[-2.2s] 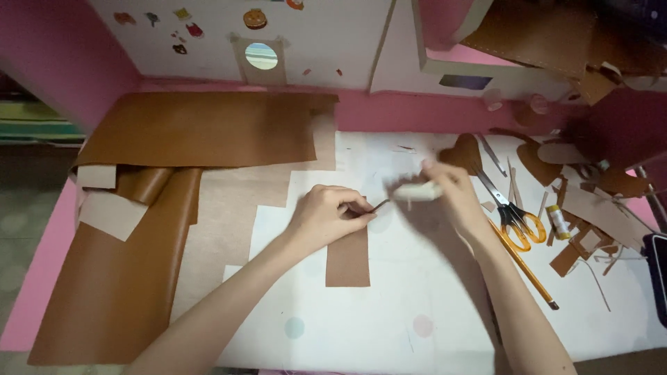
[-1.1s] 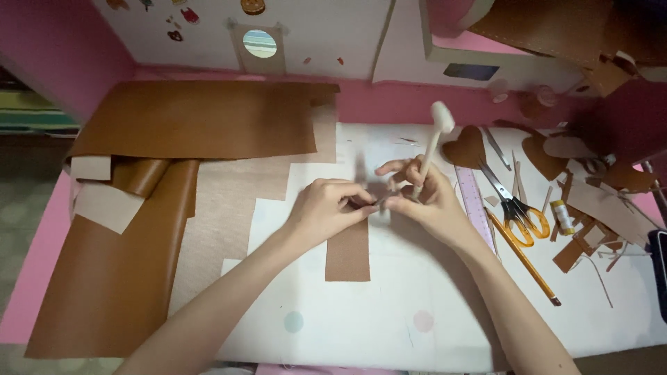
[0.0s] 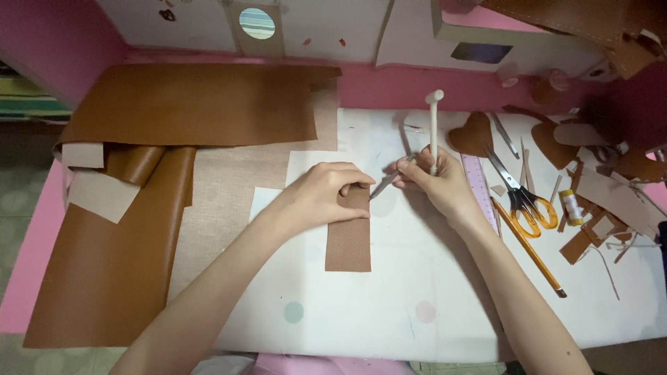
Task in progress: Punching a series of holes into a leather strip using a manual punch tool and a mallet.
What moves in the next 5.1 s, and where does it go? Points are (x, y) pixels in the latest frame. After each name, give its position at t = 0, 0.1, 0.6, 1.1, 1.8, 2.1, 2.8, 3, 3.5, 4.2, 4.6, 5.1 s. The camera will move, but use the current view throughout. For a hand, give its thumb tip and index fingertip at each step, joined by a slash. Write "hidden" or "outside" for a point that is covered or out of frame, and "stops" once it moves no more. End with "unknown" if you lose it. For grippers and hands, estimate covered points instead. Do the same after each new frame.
small white mallet: (434, 125) (432, 125) (425, 131) (406, 159) (404, 179) (427, 177) (407, 183) (412, 183) (417, 179) (402, 181) (402, 182) (452, 162)
thin metal punch tool: (384, 184) (383, 185) (381, 189) (382, 189) (379, 192) (380, 190) (380, 197) (379, 196) stops
left hand: (364, 217)/(369, 186) (365, 217)/(370, 185) (368, 207)/(373, 180) (368, 202)/(371, 195) stops
right hand: (395, 160)/(423, 166) (395, 162)/(423, 168) (385, 174)/(414, 179) (442, 146)/(437, 178) (426, 162)/(411, 175) (440, 158)/(429, 167) (416, 153)/(405, 180) (416, 155)/(412, 181) (426, 154)/(425, 179) (417, 150)/(423, 182) (419, 152)/(424, 181) (445, 144)/(444, 172)

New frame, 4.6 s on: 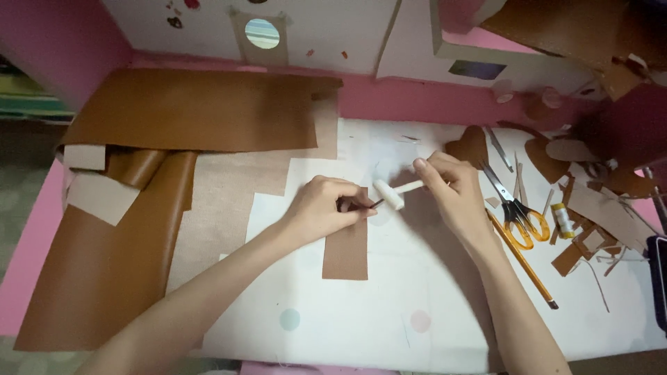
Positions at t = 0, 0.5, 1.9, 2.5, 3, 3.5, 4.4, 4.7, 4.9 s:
small white mallet: (400, 191) (449, 172) (401, 196) (429, 152) (436, 136) (431, 139) (417, 141) (384, 187) (427, 185)
thin metal punch tool: (376, 203) (380, 200) (377, 201) (375, 196) (388, 188) (384, 191) (378, 197) stops
right hand: (418, 162)/(421, 190) (442, 155)/(441, 182) (404, 162)/(401, 186) (377, 194)/(411, 195) (384, 178)/(417, 180) (378, 182)/(413, 182) (436, 157)/(431, 182) (406, 175)/(402, 192) (432, 175)/(427, 191)

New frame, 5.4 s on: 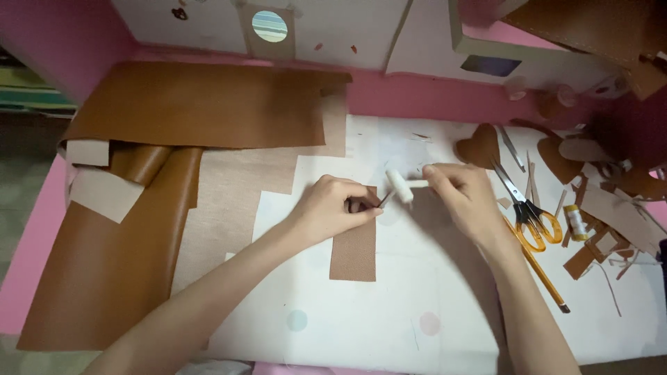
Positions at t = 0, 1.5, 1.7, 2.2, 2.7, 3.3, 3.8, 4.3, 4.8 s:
small white mallet: (409, 184) (404, 186) (405, 183) (430, 151) (428, 151) (424, 156) (425, 155) (436, 158) (436, 160)
right hand: (427, 166)/(435, 202) (417, 170)/(419, 197) (421, 172)/(425, 200) (396, 200)/(413, 185) (393, 199)/(418, 188) (388, 205)/(408, 192) (384, 206)/(412, 195) (387, 196)/(432, 199) (389, 194)/(428, 202)

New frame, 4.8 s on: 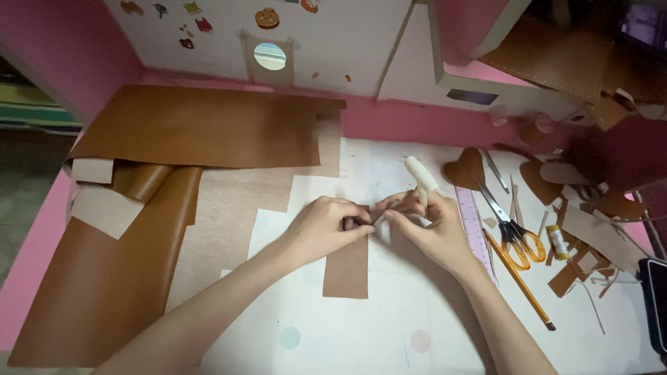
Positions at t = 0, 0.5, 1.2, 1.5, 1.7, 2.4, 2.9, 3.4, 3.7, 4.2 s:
small white mallet: (422, 183) (422, 170) (434, 161) (426, 163) (419, 178) (397, 206) (414, 210) (442, 200) (402, 215) (428, 207)
left hand: (365, 230)/(370, 221) (369, 254)/(374, 219) (369, 256)/(373, 220) (369, 256)/(373, 219) (369, 240)/(371, 219) (365, 235)/(368, 230) stops
right hand: (380, 213)/(415, 222) (388, 204)/(404, 208) (396, 200)/(425, 205) (389, 202)/(418, 208) (393, 207)/(414, 216) (422, 186)/(425, 214) (429, 200)/(420, 192) (426, 201)/(416, 206) (412, 200)/(402, 213) (420, 213)/(413, 212)

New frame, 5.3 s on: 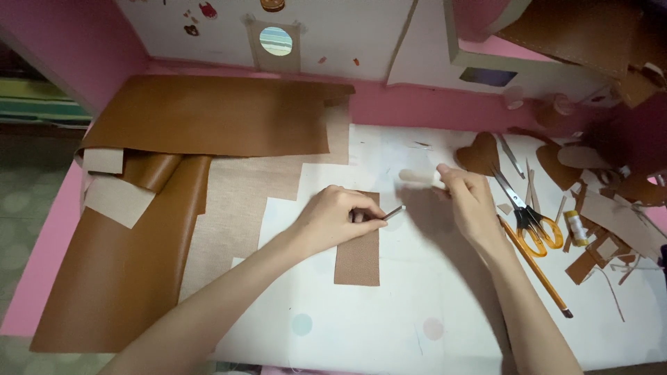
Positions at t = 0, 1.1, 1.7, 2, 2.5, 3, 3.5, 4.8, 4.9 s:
small white mallet: (422, 178) (423, 200) (461, 186) (439, 154) (433, 159) (439, 142) (439, 143) (403, 173) (403, 158)
thin metal punch tool: (394, 213) (393, 213) (392, 214) (393, 215) (390, 210) (395, 205) (395, 208) (385, 198) (381, 198)
left hand: (375, 224)/(381, 220) (376, 224)/(380, 221) (375, 223)/(381, 219) (375, 224)/(382, 219) (378, 234)/(387, 198) (380, 236)/(388, 202) (381, 237)/(389, 204) (371, 222)/(376, 206) (373, 213)/(373, 198)
right hand: (443, 169)/(443, 199) (449, 190)/(450, 209) (454, 184)/(455, 203) (459, 165)/(445, 192) (401, 203)/(428, 205) (401, 188)/(434, 190) (398, 190)/(430, 189) (382, 204)/(402, 205) (377, 195)/(394, 189)

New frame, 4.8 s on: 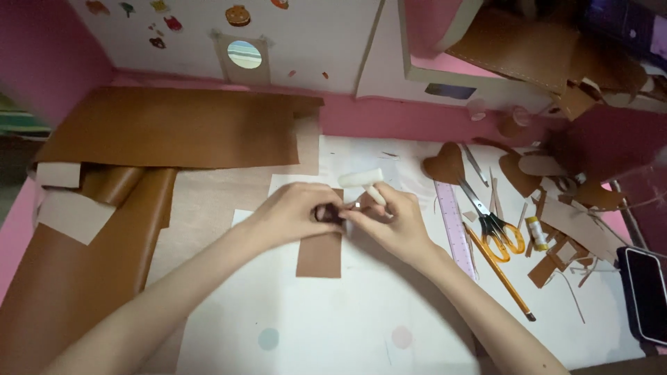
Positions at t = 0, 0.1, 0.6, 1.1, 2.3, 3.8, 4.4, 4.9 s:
small white mallet: (367, 183) (367, 168) (342, 179) (361, 167) (362, 184) (363, 183) (371, 180) (386, 174)
thin metal punch tool: (350, 208) (347, 208) (334, 200) (343, 195) stops
left hand: (337, 232)/(342, 216) (339, 223)/(339, 208) (333, 212)/(337, 196) (340, 201)/(340, 196) (334, 203)/(336, 197) stops
right hand: (347, 214)/(367, 214) (342, 205)/(359, 199) (329, 199)/(338, 195) (353, 186)/(372, 193) (384, 156)/(392, 188) (381, 164)/(384, 191) (386, 163)/(385, 190) (396, 158)/(397, 188)

